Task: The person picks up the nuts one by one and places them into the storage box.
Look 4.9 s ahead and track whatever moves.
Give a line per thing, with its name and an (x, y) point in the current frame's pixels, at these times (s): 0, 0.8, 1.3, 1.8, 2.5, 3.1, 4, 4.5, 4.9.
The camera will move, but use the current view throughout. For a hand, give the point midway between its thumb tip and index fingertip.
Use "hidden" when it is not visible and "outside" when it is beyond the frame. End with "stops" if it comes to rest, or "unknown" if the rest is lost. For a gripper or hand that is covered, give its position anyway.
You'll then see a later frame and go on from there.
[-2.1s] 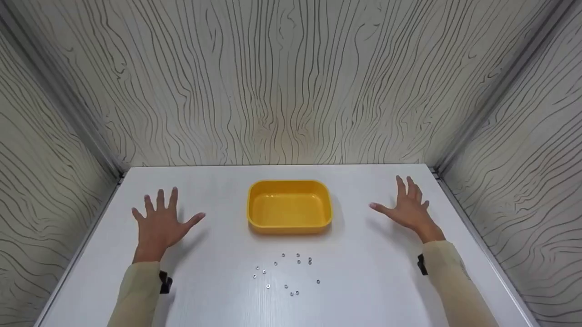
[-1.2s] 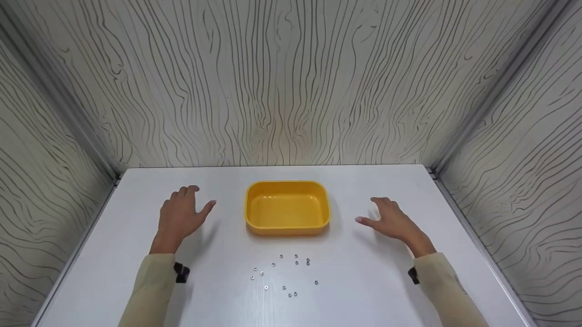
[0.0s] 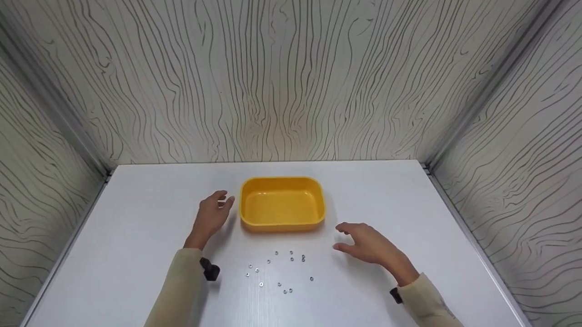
small silver nut: (311, 279) (311, 279) (311, 279) hidden hidden hidden (316, 215) (307, 199) (297, 200)
left hand: (238, 202) (260, 230) stops
right hand: (342, 246) (325, 274) (318, 285) (318, 289) (318, 285) (318, 280) (324, 225) (314, 207) (304, 207)

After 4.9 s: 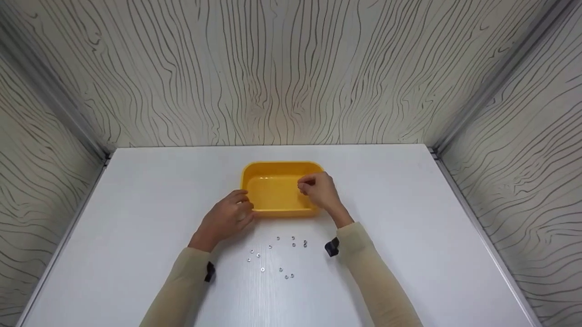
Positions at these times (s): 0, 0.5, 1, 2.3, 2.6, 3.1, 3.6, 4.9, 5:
small silver nut: (299, 186) (290, 196) stops
right hand: (306, 192) (307, 193) (311, 192) (315, 237) (313, 245) (311, 257) (310, 256) (315, 251) (314, 249)

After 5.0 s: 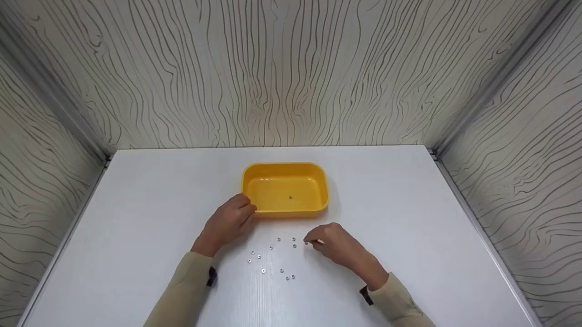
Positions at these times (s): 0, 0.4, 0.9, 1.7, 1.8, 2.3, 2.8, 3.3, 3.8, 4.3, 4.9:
small silver nut: hidden (308, 223) (307, 197) (298, 189) (298, 190) (283, 180) stops
right hand: (315, 250) (315, 230) (314, 203) (306, 193) (304, 194) (309, 193) (312, 199) (309, 216) (308, 238) (312, 250) (314, 254)

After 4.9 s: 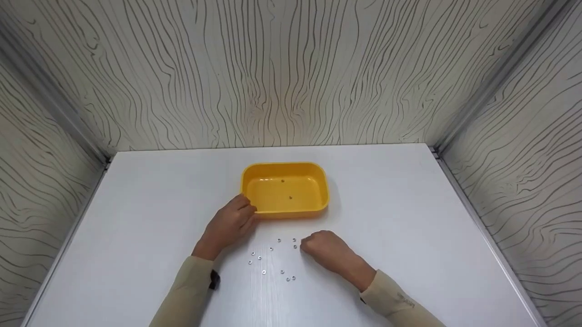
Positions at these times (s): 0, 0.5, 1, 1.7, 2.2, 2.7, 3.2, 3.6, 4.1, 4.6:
small silver nut: hidden hidden hidden hidden (306, 224) (304, 199) (294, 187) (293, 187) (293, 197) (293, 197)
right hand: (314, 255) (313, 255) (313, 254) (313, 250) (314, 231) (313, 205) (303, 193) (301, 194) (302, 191) (304, 207)

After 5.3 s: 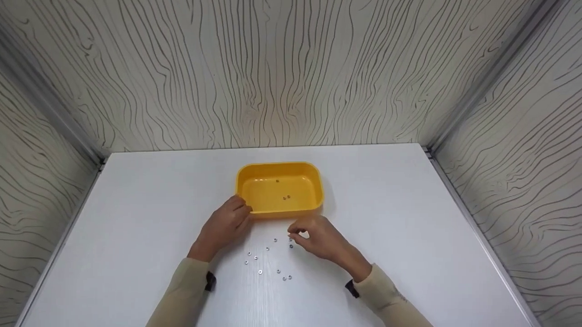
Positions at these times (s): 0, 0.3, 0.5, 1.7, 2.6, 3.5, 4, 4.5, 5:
small silver nut: (291, 246) (291, 246) hidden hidden (291, 235) (300, 187) (294, 185) (296, 192) (296, 192)
right hand: (295, 243) (295, 248) (295, 250) (300, 258) (301, 243) (307, 195) (302, 187) stops

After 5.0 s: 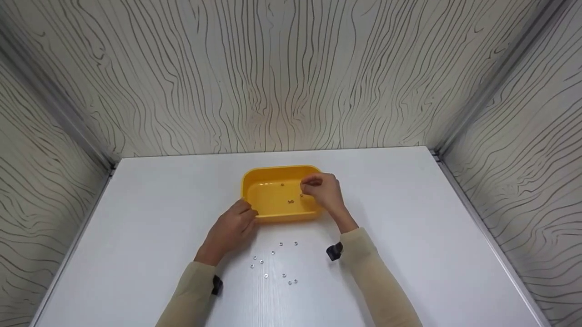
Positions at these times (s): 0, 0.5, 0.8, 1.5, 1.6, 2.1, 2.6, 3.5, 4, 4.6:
right hand: (308, 193) (311, 198) (310, 208) (301, 244) (301, 246) (301, 254) (301, 254) (302, 251) (301, 252) (302, 247)

